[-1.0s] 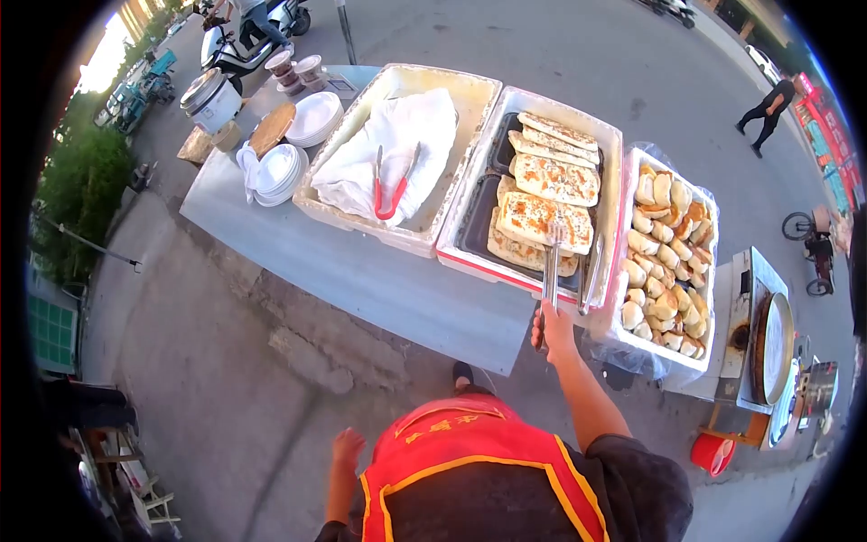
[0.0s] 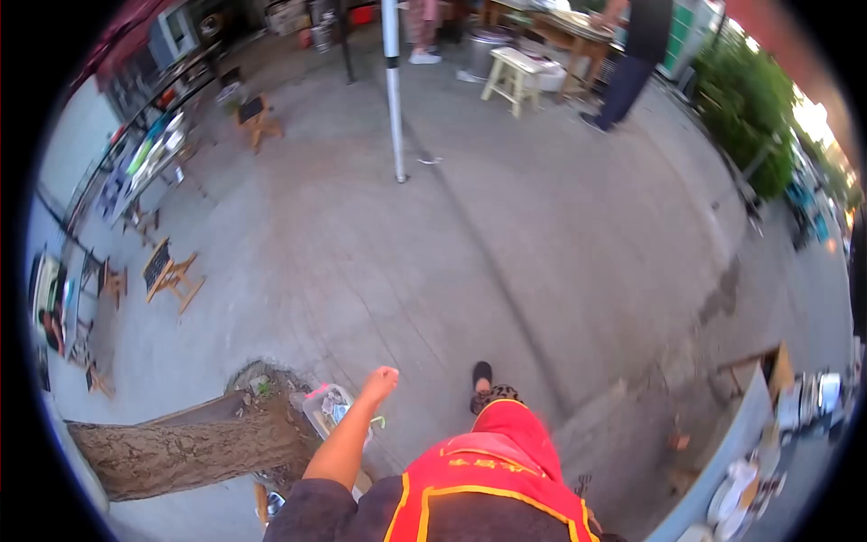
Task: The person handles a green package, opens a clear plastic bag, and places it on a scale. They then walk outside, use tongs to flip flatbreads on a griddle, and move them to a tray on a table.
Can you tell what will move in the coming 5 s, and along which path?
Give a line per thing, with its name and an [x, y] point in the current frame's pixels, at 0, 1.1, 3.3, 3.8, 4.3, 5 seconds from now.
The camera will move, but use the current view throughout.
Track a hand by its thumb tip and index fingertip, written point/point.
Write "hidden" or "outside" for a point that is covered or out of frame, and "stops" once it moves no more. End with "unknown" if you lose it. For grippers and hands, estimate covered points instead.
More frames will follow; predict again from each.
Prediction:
metal tongs: [584, 491] [367, 91] [279, 19] [288, 12] [283, 8] [279, 5]
left hand: [395, 373]/[395, 378] [250, 154]/[253, 158] [253, 40]/[254, 41] [246, 43]/[245, 45] [255, 27]/[255, 28] [253, 20]/[253, 21]
right hand: [562, 514]/[567, 511] [365, 97]/[378, 100] [281, 18]/[285, 18] [285, 13]/[289, 13] [291, 11]/[291, 11] [277, 6]/[280, 6]

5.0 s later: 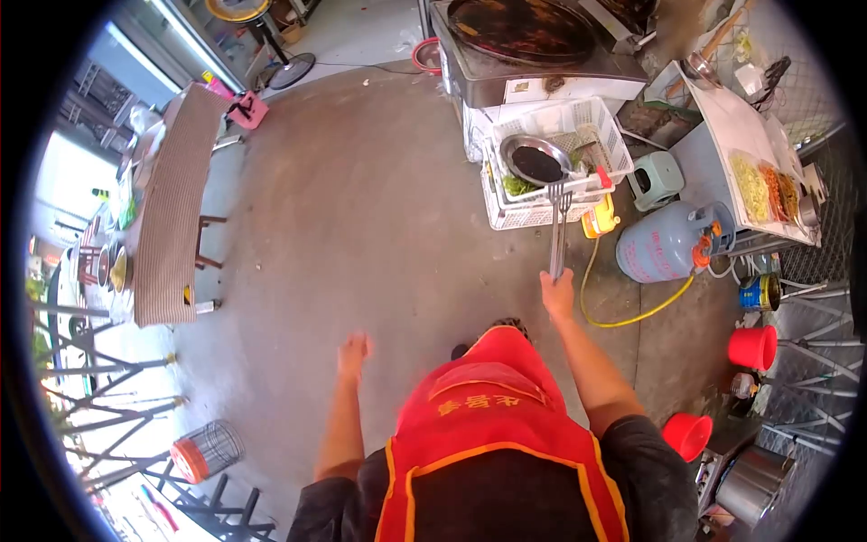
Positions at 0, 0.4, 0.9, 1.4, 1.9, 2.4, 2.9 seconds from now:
metal tongs: [558, 236] [543, 152] [526, 151] hidden hidden hidden hidden
left hand: [361, 340]/[366, 347] [366, 263]/[366, 266] [339, 171]/[342, 182] [314, 88]/[315, 91] [313, 122]/[309, 122] [332, 91]/[330, 94] [316, 20]/[317, 23]
right hand: [544, 273]/[559, 272] [528, 162]/[541, 167] [511, 155]/[512, 158] [418, 64]/[423, 69] outside outside outside

